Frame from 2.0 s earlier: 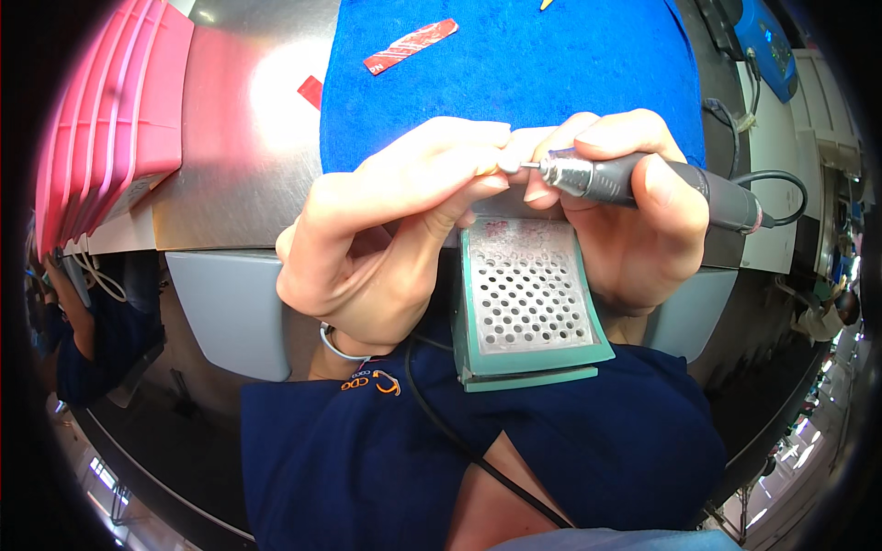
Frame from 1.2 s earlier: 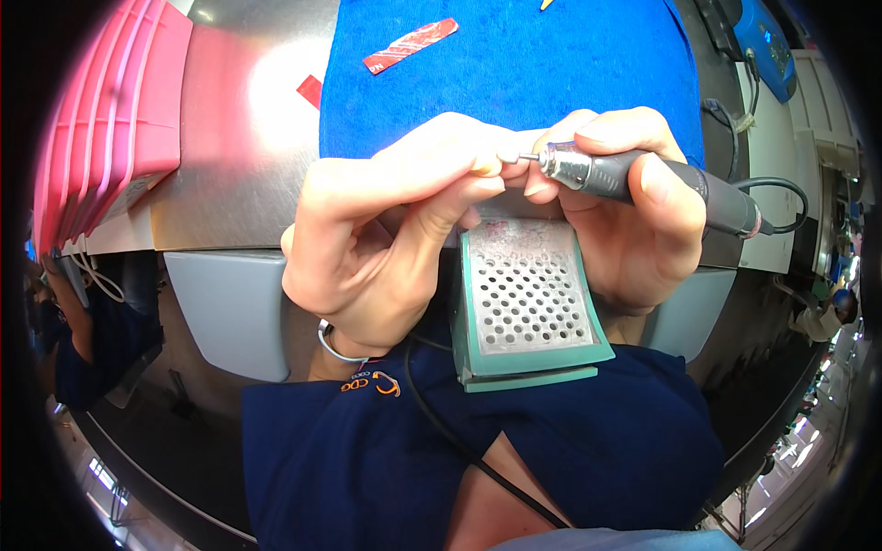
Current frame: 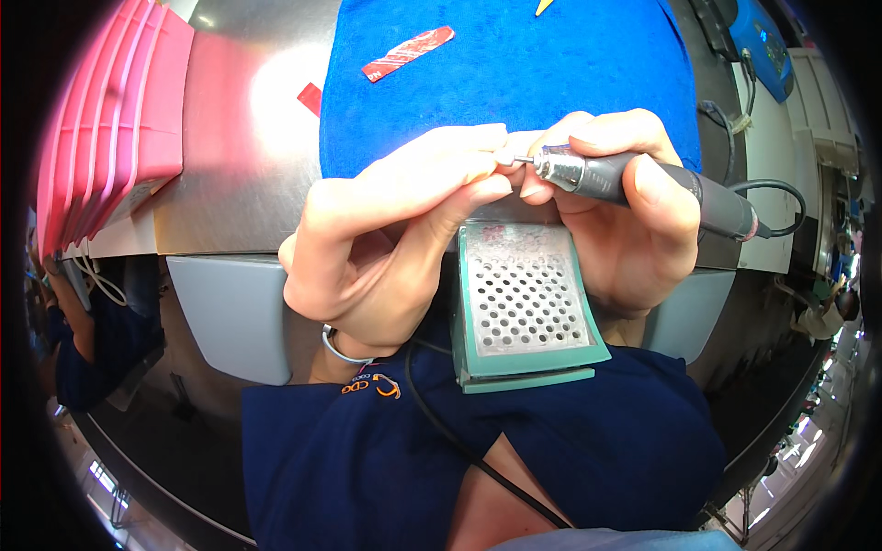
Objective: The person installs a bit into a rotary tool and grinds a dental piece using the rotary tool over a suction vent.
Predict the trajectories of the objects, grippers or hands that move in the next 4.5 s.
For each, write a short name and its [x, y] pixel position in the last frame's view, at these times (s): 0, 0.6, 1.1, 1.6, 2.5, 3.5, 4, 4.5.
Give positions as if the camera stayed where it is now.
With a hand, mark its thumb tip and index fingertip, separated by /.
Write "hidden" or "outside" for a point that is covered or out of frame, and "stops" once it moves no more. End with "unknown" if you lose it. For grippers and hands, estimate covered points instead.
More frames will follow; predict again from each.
left hand: [478, 178]/[426, 172] [482, 186]/[427, 173] [479, 188]/[431, 180] [485, 195]/[433, 186] [469, 167]/[428, 146] [481, 175]/[426, 165] [482, 185]/[432, 181] [478, 182]/[425, 166]
right hand: [657, 180]/[582, 136] [653, 181]/[570, 141] [645, 188]/[565, 141] [645, 189]/[563, 144] [662, 169]/[582, 123] [646, 176]/[567, 137] [648, 185]/[564, 139] [661, 186]/[574, 149]

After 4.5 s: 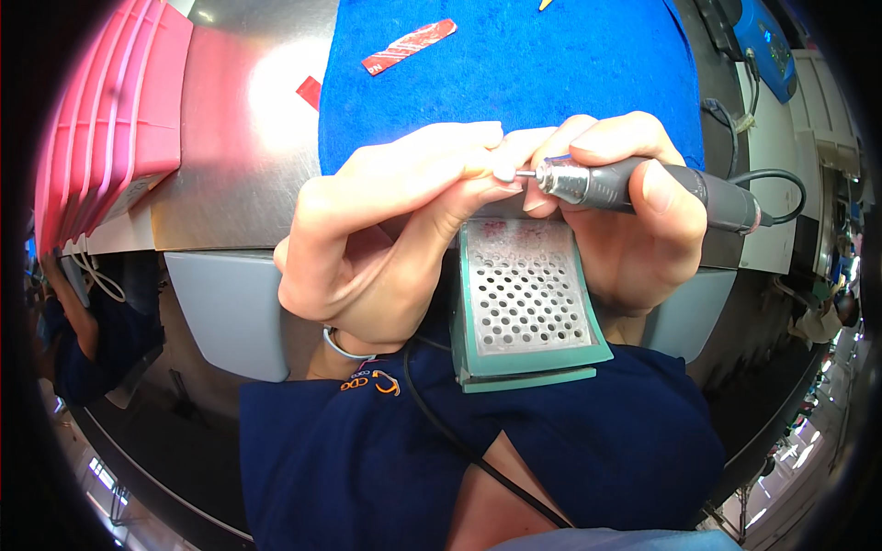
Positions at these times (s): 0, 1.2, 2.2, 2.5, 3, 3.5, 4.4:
dark gray rotary handpiece: [645, 189] [642, 185] [647, 188] [644, 200] [666, 183] [678, 208] [657, 196]
small tooth-colored dental piece: [477, 165] [480, 163] [486, 163] [485, 169] [485, 167] [475, 159] [486, 148]
left hand: [479, 178]/[425, 162] [479, 176]/[427, 166] [482, 176]/[435, 164] [474, 182]/[438, 172] [469, 161]/[435, 156] [476, 174]/[446, 156] [473, 164]/[446, 158]
right hand: [665, 185]/[578, 145] [656, 183]/[571, 138] [669, 187]/[586, 142] [658, 192]/[581, 151] [665, 172]/[593, 136] [644, 174]/[589, 153] [639, 169]/[562, 137]

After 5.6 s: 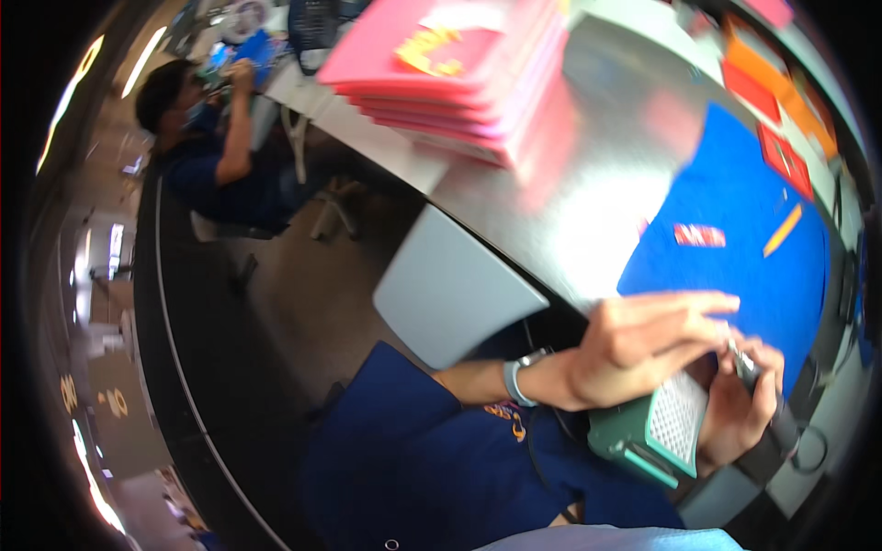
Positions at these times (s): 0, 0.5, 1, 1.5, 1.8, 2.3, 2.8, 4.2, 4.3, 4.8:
left hand: [703, 337]/[722, 324] [699, 335]/[706, 312] [682, 345]/[701, 335] [697, 333]/[703, 320] [691, 328]/[694, 321] [691, 329]/[690, 322] [688, 331]/[691, 321] [691, 335]/[699, 332] stops
right hand: [769, 379]/[752, 350] [767, 358]/[746, 332] [745, 372]/[737, 349] [760, 369]/[740, 339] [756, 366]/[735, 332] [754, 373]/[733, 333] [757, 371]/[735, 334] [770, 374]/[744, 340] stops

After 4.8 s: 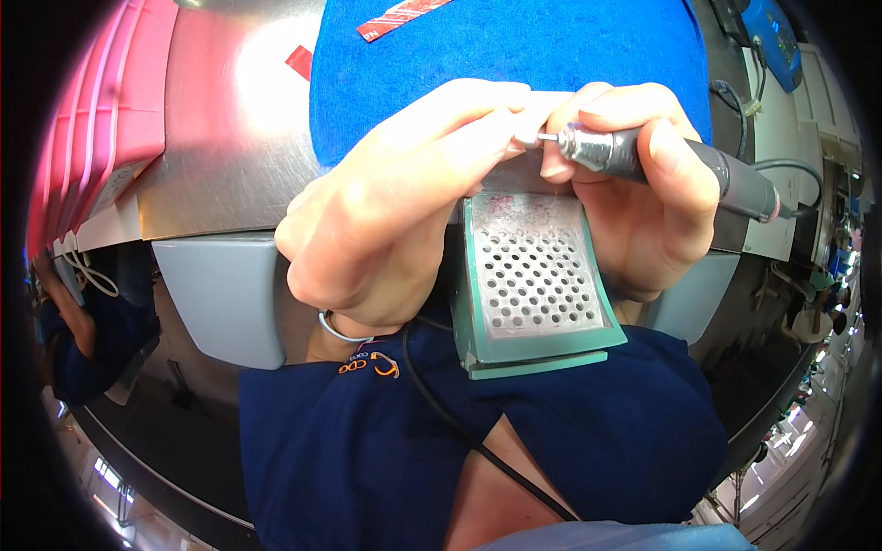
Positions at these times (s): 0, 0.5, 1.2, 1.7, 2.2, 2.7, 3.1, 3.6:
left hand: [491, 140]/[480, 134] [491, 139]/[442, 116] [491, 141]/[443, 129] [502, 148]/[449, 137] [500, 149]/[449, 135] [493, 137]/[436, 115] [489, 144]/[438, 121] [487, 143]/[440, 132]
right hand: [682, 143]/[591, 107] [678, 141]/[581, 88] [659, 150]/[561, 93] [662, 155]/[562, 97] [663, 158]/[563, 102] [688, 153]/[579, 95] [670, 150]/[571, 93] [660, 152]/[565, 102]

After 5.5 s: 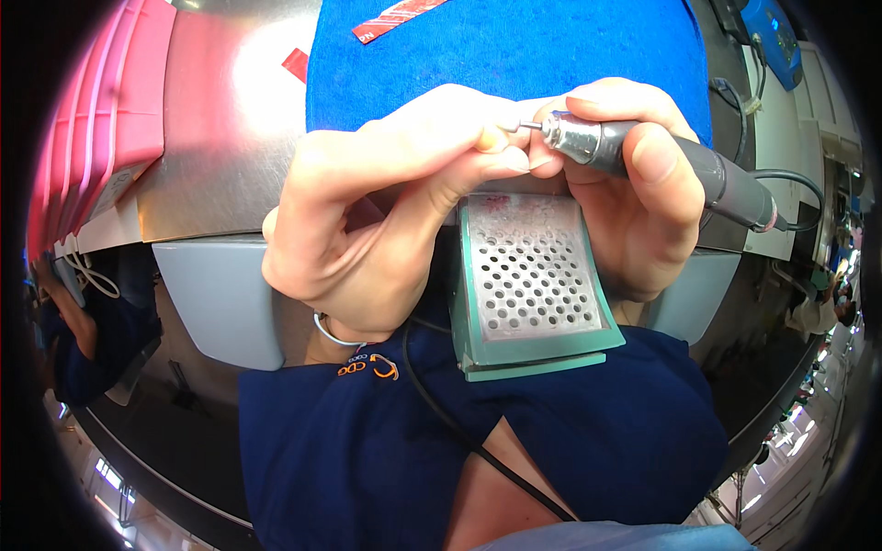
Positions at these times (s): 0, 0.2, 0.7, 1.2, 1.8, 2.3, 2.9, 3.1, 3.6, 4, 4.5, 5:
left hand: [480, 153]/[434, 130] [481, 149]/[436, 134] [480, 149]/[431, 127] [488, 140]/[431, 102] [482, 143]/[435, 117] [485, 150]/[442, 130] [482, 143]/[435, 117] [484, 143]/[440, 112] [480, 149]/[434, 115] [490, 158]/[443, 126] [490, 168]/[433, 137] [492, 167]/[440, 136]
right hand: [658, 151]/[556, 100] [661, 153]/[559, 101] [664, 157]/[566, 111] [693, 151]/[580, 100] [684, 147]/[576, 88] [669, 154]/[565, 101] [692, 147]/[584, 85] [681, 145]/[578, 87] [671, 152]/[562, 89] [677, 151]/[565, 99] [683, 153]/[568, 102] [681, 157]/[568, 102]

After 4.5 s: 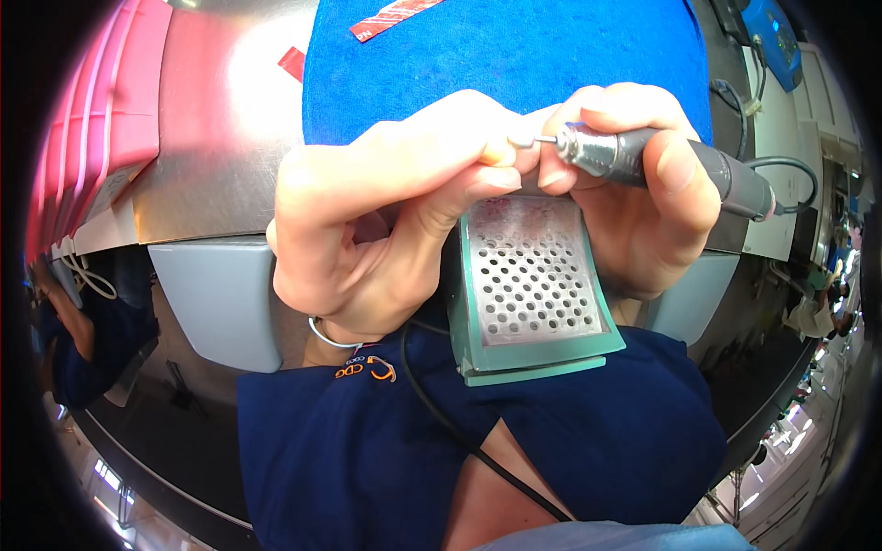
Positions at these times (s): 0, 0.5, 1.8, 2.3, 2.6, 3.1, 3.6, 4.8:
small tooth-colored dental piece: [499, 154] [499, 152] [498, 160] [501, 136] [492, 142] [489, 144] stops
left hand: [493, 173]/[436, 141] [495, 171]/[443, 140] [499, 176]/[440, 142] [494, 160]/[446, 107] [497, 161]/[447, 106] [495, 166]/[434, 117] [508, 168]/[458, 120] [514, 176]/[452, 129]
right hand: [687, 159]/[572, 105] [685, 163]/[573, 106] [689, 167]/[578, 113] [708, 158]/[588, 85] [684, 166]/[578, 99] [670, 164]/[573, 111] [670, 165]/[569, 108] [665, 169]/[561, 120]

